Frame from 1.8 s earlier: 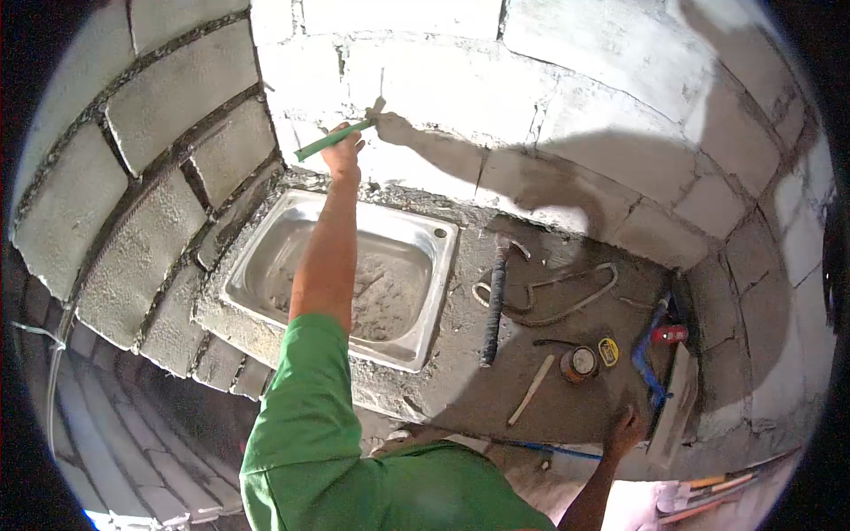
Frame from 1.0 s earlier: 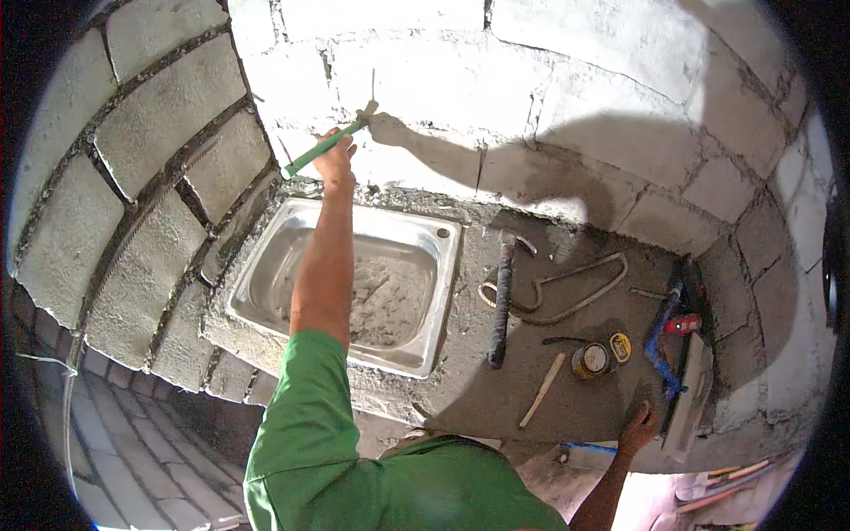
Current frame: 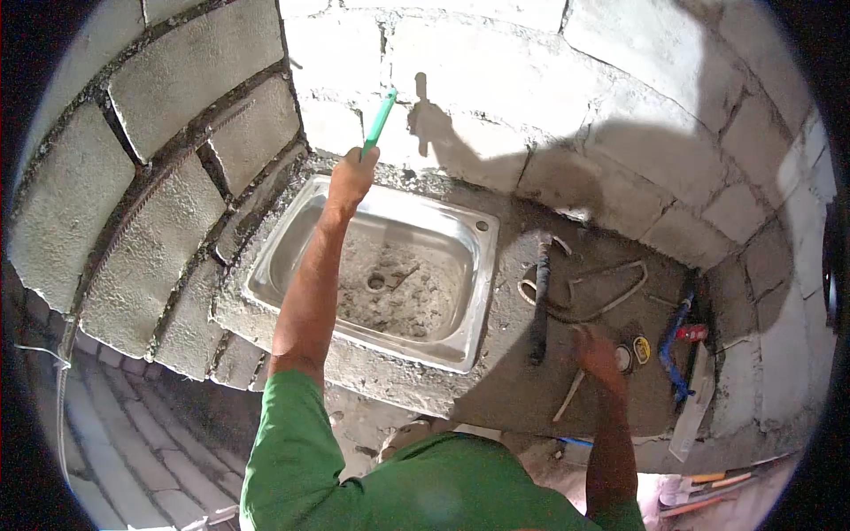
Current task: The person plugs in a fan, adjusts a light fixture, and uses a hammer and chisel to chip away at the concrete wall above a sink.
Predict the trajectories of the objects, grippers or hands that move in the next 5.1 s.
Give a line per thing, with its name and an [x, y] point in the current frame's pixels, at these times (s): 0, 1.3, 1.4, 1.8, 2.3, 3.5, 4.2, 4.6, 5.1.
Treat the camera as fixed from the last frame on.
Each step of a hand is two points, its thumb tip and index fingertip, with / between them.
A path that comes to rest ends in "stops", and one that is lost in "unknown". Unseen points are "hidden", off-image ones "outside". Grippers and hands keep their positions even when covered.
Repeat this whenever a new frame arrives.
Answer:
green-handled chisel: [371, 141] [382, 139] [383, 139] [382, 141] [380, 142] [401, 159] [374, 128] [375, 129] [411, 174]
claw hammer with black grip: [542, 292] [496, 118] [492, 110] [462, 122] [476, 99] [463, 112] [462, 95] [443, 68] [460, 101]
left hand: [375, 150]/[367, 162] [391, 138]/[383, 148] [390, 138]/[380, 147] [389, 141]/[379, 153] [389, 144]/[381, 155] [400, 142]/[408, 152] [381, 130]/[373, 141] [382, 132]/[373, 143] [406, 155]/[423, 168]
right hand: [576, 338]/[584, 337] [489, 142]/[499, 151] [484, 130]/[498, 134] [461, 131]/[477, 131] [472, 115]/[478, 121] [454, 122]/[478, 124] [446, 108]/[460, 109] [433, 86]/[449, 89] [456, 116]/[475, 115]

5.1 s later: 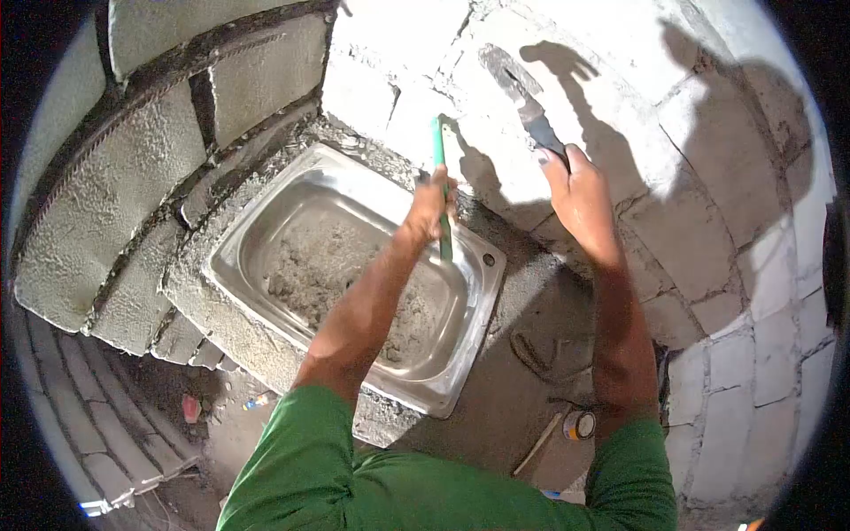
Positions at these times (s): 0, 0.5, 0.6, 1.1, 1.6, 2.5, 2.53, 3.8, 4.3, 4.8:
green-handled chisel: [441, 187] [417, 123] [420, 116] [405, 121] [378, 159] [433, 149] [434, 149] [413, 127] [417, 145] [399, 163]
claw hammer with black grip: [546, 138] [580, 160] [576, 149] [533, 154] [573, 178] [589, 210] [593, 207] [580, 169] [524, 169] [525, 161]
left hand: [443, 164]/[455, 184] [429, 126]/[407, 135] [432, 121]/[409, 129] [427, 122]/[405, 122] [394, 165]/[377, 171] [445, 154]/[427, 156] [447, 154]/[429, 155] [429, 132]/[409, 131] [428, 150]/[410, 148] [409, 147]/[408, 165]
right hand: [542, 157]/[557, 162] [578, 176]/[581, 185] [573, 166]/[579, 175] [528, 163]/[547, 164] [570, 197]/[565, 208] [583, 227]/[577, 237] [586, 226]/[578, 235] [575, 188]/[562, 195] [522, 182]/[526, 181] [521, 176]/[527, 176]

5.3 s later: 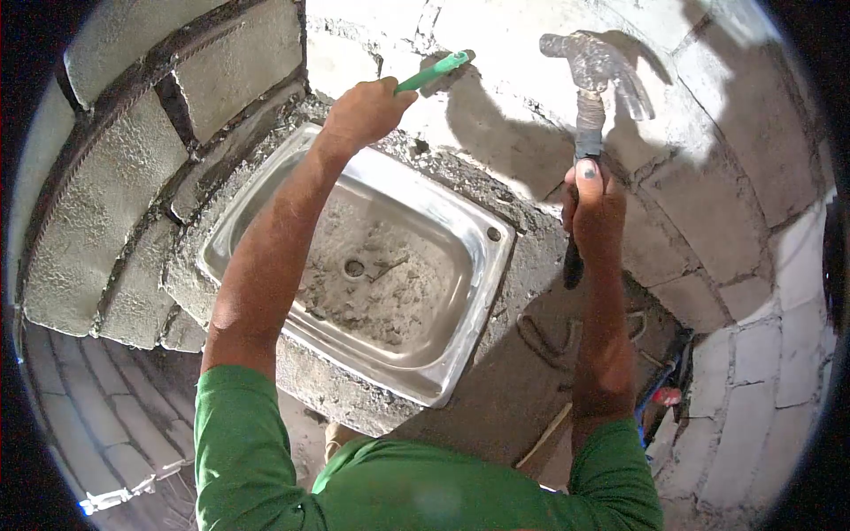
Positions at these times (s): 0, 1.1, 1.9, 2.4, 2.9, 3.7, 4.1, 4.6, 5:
green-handled chisel: [396, 90] [420, 95] [396, 104] [391, 108] [375, 102] [381, 104] [425, 138] [410, 117] [410, 112]
claw hammer with black grip: [588, 145] [554, 157] [584, 133] [554, 114] [568, 145] [582, 121] [573, 160] [512, 96] [529, 99]
left hand: [412, 96]/[389, 105] [425, 106]/[414, 101] [413, 108]/[391, 114] [399, 112]/[379, 119] [388, 105]/[367, 111] [391, 118]/[389, 121] [435, 141]/[425, 152] [420, 121]/[411, 129] [410, 122]/[410, 130]
right hand: [574, 174]/[572, 180] [541, 178]/[542, 183] [570, 153]/[566, 162] [553, 137]/[560, 135] [568, 164]/[556, 179] [568, 144]/[562, 144] [574, 176]/[560, 190] [507, 110]/[530, 122] [511, 111]/[519, 115]

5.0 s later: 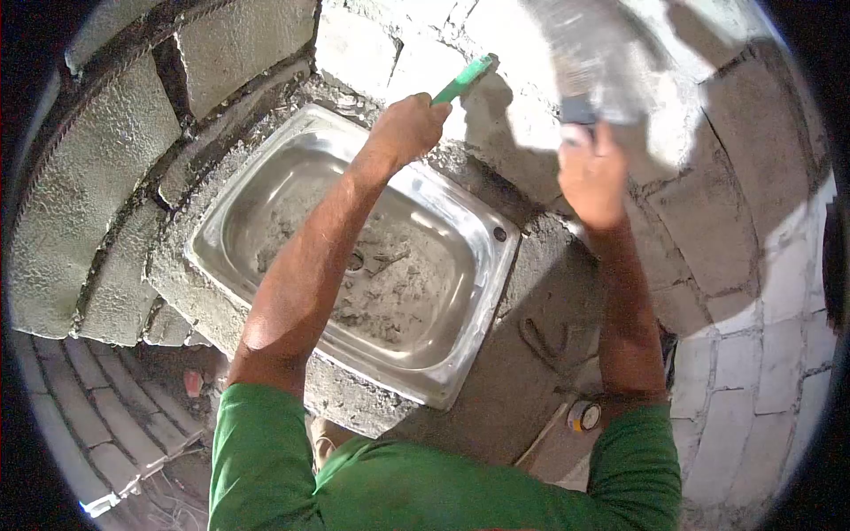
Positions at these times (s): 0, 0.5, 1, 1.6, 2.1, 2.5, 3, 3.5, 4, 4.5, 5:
green-handled chisel: [433, 104] [445, 118] [414, 132] [401, 88] [428, 80] [299, 136] [231, 257] [231, 258] [220, 237] [317, 119] [381, 81]
claw hammer with black grip: [576, 113] [604, 153] [594, 165] [587, 146] [588, 147] [616, 240] [548, 376] [531, 379] [531, 388] [531, 377] [531, 378]
left hand: [433, 114]/[431, 122] [456, 128]/[436, 132] [428, 137]/[412, 144] [414, 89]/[394, 106] [441, 86]/[424, 85] [302, 145]/[285, 139] [232, 269]/[223, 250] [236, 266]/[226, 250] [223, 251]/[215, 233] [314, 134]/[311, 123] [387, 87]/[374, 100]
right hand: [560, 122]/[561, 126] [571, 152]/[577, 145] [572, 184]/[580, 191] [589, 164]/[572, 181] [588, 167]/[574, 172] [612, 258]/[604, 261] [542, 376]/[533, 386] [534, 370]/[518, 376] [533, 373]/[517, 388] [529, 375]/[521, 379] [534, 372]/[523, 377]

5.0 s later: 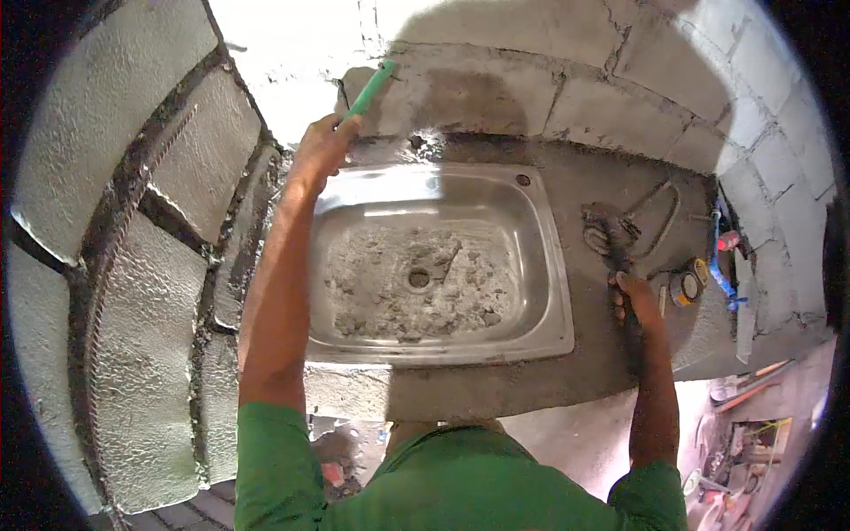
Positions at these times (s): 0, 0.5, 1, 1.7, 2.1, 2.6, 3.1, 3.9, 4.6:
green-handled chisel: [348, 118] [374, 109] [377, 135] [381, 109] [385, 113] [381, 103] [421, 186] [308, 314] [328, 244]
claw hammer with black grip: [622, 280] [623, 274] [612, 133] [543, 49] [535, 55] [486, 39] [509, 92] [461, 165] [489, 117]
left hand: [357, 119]/[352, 136] [386, 108]/[366, 121] [395, 129]/[376, 143] [393, 108]/[377, 121] [398, 109]/[381, 121] [389, 106]/[380, 111] [435, 175]/[427, 183] [318, 322]/[301, 320] [339, 243]/[326, 240]
right hand: [621, 273]/[615, 284] [617, 282]/[617, 285] [614, 151]/[607, 156] [547, 62]/[544, 76] [538, 66]/[541, 84] [492, 47]/[497, 59] [507, 97]/[516, 110] [457, 173]/[477, 163] [496, 119]/[503, 142]

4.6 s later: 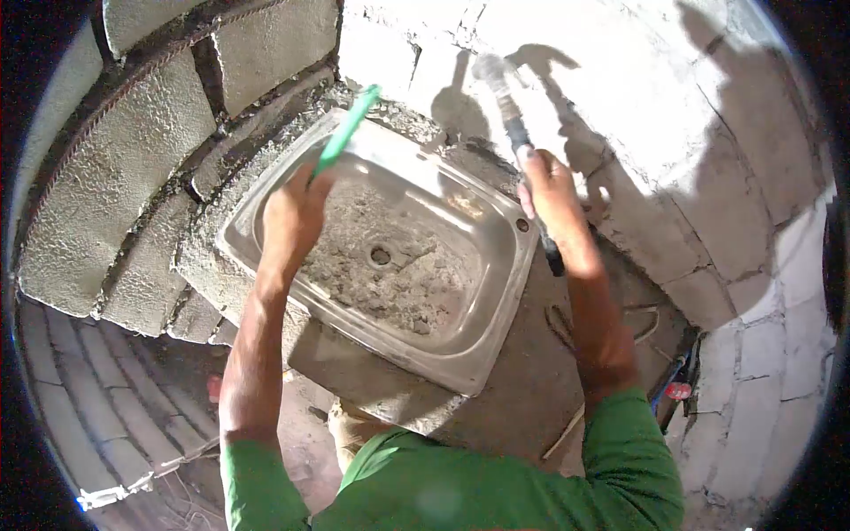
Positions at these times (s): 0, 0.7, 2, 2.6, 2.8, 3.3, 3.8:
green-handled chisel: [319, 169] [436, 110] [441, 105] [413, 169] [438, 111] [439, 86] [438, 87]
claw hammer with black grip: [521, 145] [554, 109] [584, 87] [584, 142] [595, 144] [590, 71] [592, 58]
left hand: [327, 172]/[319, 166] [447, 114]/[429, 119] [451, 111]/[432, 115] [418, 167]/[410, 170] [447, 114]/[425, 124] [445, 92]/[426, 98] [443, 97]/[427, 98]
right hand: [525, 150]/[521, 175] [553, 121]/[558, 134] [587, 87]/[573, 116] [586, 145]/[574, 164] [601, 147]/[586, 169] [579, 89]/[575, 100] [562, 78]/[570, 93]

